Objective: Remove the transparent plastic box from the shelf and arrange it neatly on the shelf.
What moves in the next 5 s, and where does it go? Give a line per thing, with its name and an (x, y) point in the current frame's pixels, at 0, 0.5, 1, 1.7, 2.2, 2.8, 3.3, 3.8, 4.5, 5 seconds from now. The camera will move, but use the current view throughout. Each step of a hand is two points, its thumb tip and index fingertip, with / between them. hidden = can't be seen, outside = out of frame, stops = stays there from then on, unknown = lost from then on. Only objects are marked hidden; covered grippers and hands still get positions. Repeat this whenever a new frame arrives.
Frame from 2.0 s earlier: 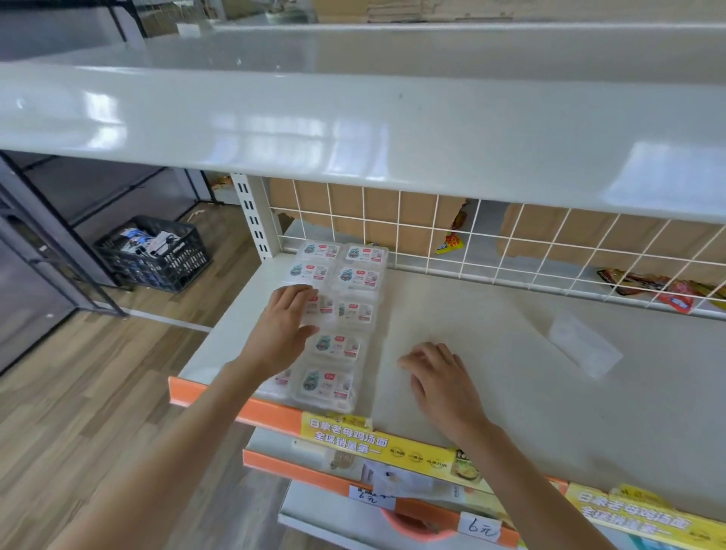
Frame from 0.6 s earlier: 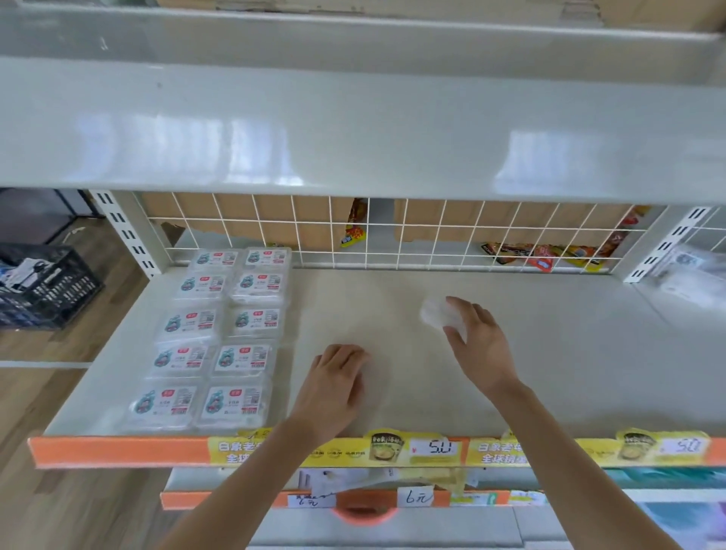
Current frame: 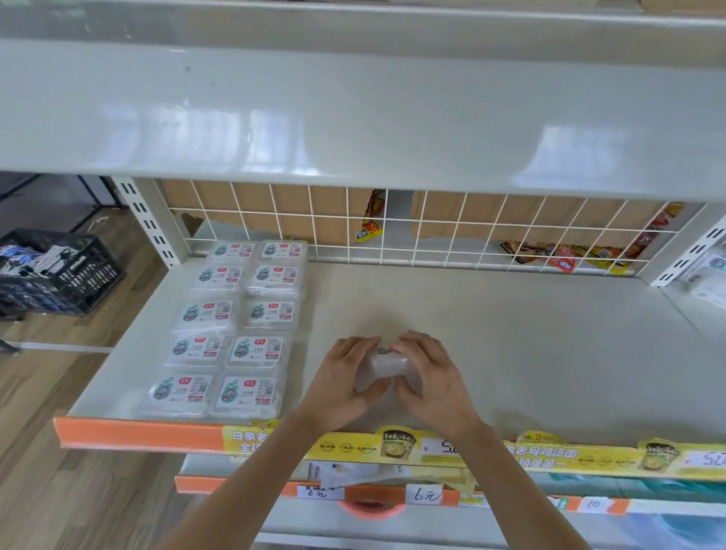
clear plastic box with label: (386, 365) (385, 354) (293, 311) (265, 305) stops
left hand: (389, 378)/(381, 338) (372, 382)/(374, 336) (245, 374)/(252, 362) (303, 379)/(312, 369) (588, 467)/(573, 450) outside outside outside outside/(715, 435) outside
right hand: (398, 376)/(390, 349) (391, 378)/(391, 339) (296, 332)/(296, 300) (352, 362)/(345, 339) (652, 502)/(620, 463) outside outside outside outside (566, 540)/(542, 496)

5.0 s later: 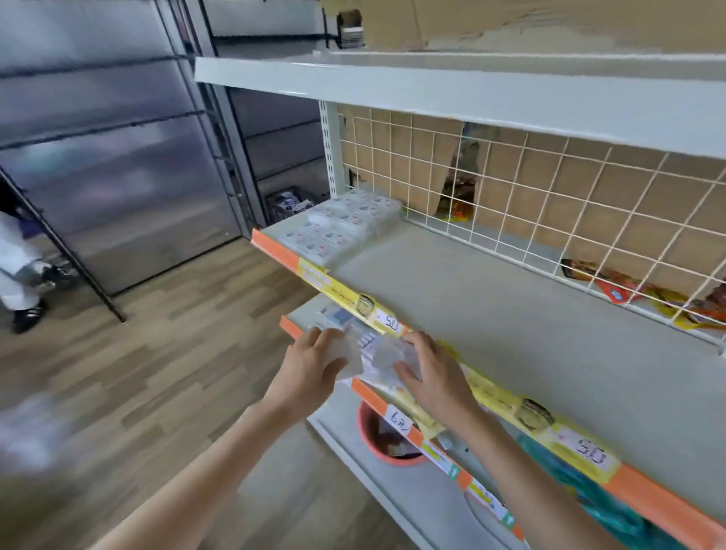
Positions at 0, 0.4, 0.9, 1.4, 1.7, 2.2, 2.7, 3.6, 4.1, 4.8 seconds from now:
clear plastic box with label: (344, 354) (324, 307) (380, 264) (384, 260) (383, 264) (387, 262) (363, 247) (311, 222) stops
clear plastic box with label: (394, 357) (362, 302) (426, 270) (445, 278) (445, 278) (445, 278) (445, 278) (445, 278) (441, 278) (384, 262)
left hand: (340, 358)/(339, 336) (320, 308)/(311, 298) (380, 258)/(378, 251) (383, 269)/(389, 253) (376, 274)/(387, 254) (383, 274)/(395, 245) (356, 255)/(369, 234) (356, 256)/(372, 257) (370, 272)/(383, 273) (377, 273)/(388, 260)
right hand: (397, 360)/(403, 339) (367, 308)/(373, 294) (432, 272)/(445, 263) (390, 262)/(396, 256) (379, 276)/(388, 259) (397, 264)/(403, 256) (385, 265)/(386, 263) (379, 268)/(381, 268) (433, 290)/(447, 273) (380, 263)/(392, 264)

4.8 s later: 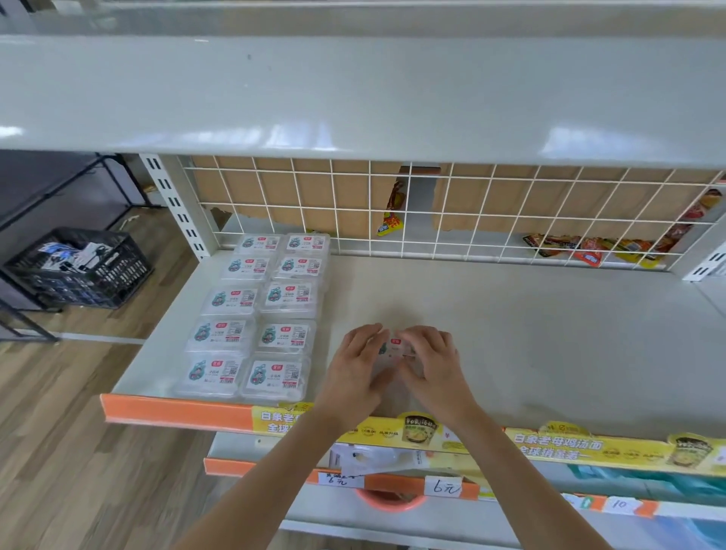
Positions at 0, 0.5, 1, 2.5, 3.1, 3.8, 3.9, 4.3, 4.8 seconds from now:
clear plastic box with label: (396, 349) (295, 333) (286, 326) stops
clear plastic box with label: hidden hidden hidden outside outside outside outside (705, 476) (470, 480)
clear plastic box with label: hidden hidden hidden outside outside outside outside outside (534, 439)
left hand: (392, 369)/(386, 336) (220, 348)/(231, 341) (274, 344)/(285, 337) outside outside outside outside (680, 488)/(654, 453) (454, 495)/(436, 463)
right hand: (396, 356)/(394, 339) (295, 354)/(301, 323) (318, 357)/(314, 337) outside outside outside outside outside (551, 443)/(525, 414)

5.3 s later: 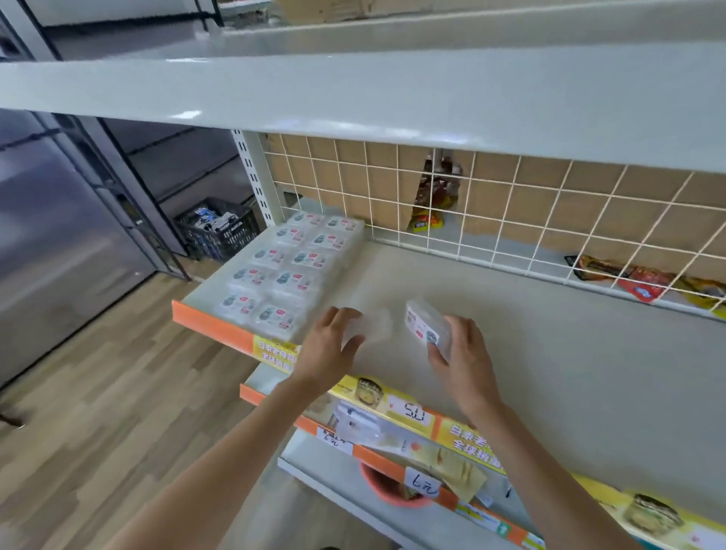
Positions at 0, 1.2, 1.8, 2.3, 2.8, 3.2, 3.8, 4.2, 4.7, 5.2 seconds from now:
clear plastic box with label: (370, 327) (364, 331) (232, 302) (227, 297) stops
clear plastic box with label: (427, 325) (455, 319) (455, 319) (455, 319) (455, 318) (359, 328) (358, 324) (329, 315) (271, 312) (274, 310)
left hand: (357, 334)/(357, 314) (367, 353)/(372, 318) (235, 320)/(241, 288) (273, 313)/(304, 301) (347, 333)/(364, 330) (357, 328)/(356, 303) (363, 341)/(359, 304) (289, 304)/(293, 297) (235, 299)/(240, 293) (342, 335)/(352, 334)
right hand: (431, 352)/(443, 325) (370, 355)/(379, 319) (327, 335)/(321, 317) (337, 332)/(331, 317) (448, 334)/(454, 311) (361, 349)/(377, 310) (392, 342)/(384, 323) (325, 334)/(340, 310) (269, 329)/(279, 311) (380, 381)/(382, 366)

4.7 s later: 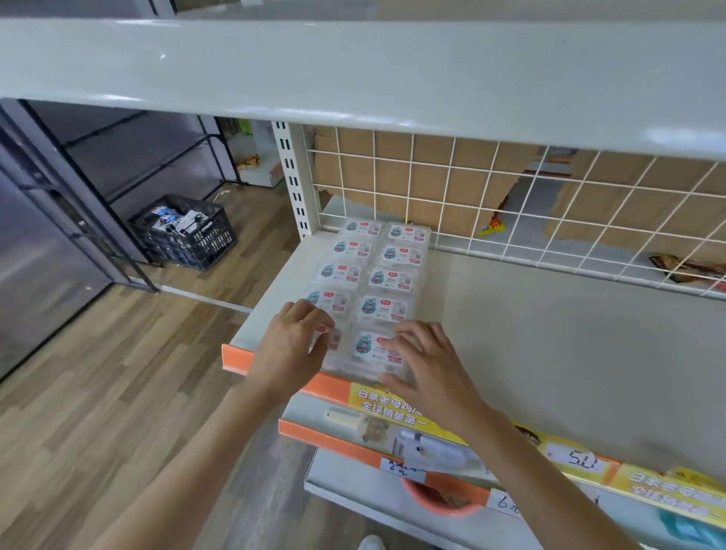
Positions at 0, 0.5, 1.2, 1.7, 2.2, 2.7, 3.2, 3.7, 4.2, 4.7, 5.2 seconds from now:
clear plastic box with label: hidden outside outside outside outside outside outside outside (524, 403) (524, 356) (506, 351)
clear plastic box with label: hidden hidden hidden hidden outside outside outside (699, 526) (543, 359) (571, 351) (555, 355)
left hand: (321, 336)/(329, 329) (492, 377)/(490, 371) outside outside outside outside outside outside/(629, 519) (528, 418)/(493, 365) (538, 382)/(500, 338) (499, 371)/(488, 329)
right hand: (382, 374)/(384, 347) (549, 428)/(532, 406) outside outside outside outside outside outside (567, 400)/(561, 348) (586, 371)/(597, 332) (575, 343)/(570, 335)

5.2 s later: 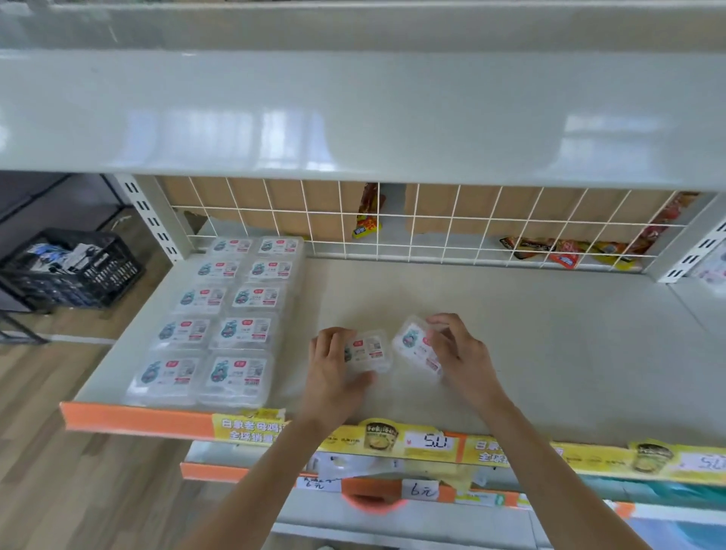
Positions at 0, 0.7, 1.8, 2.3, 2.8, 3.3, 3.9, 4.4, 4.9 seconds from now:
clear plastic box with label: (365, 352) (235, 299) (204, 237) (211, 237) hidden hidden hidden hidden hidden
clear plastic box with label: (421, 345) (336, 328) (275, 238) (280, 237) (280, 237) hidden hidden hidden hidden
left hand: (369, 371)/(355, 332) (246, 326)/(237, 288) (242, 264)/(237, 234) (293, 316)/(300, 296) (588, 439)/(563, 421) outside outside outside outside
right hand: (428, 333)/(424, 325) (327, 348)/(330, 311) (261, 270)/(271, 240) (348, 323)/(341, 298) (653, 511)/(654, 471) outside outside outside outside

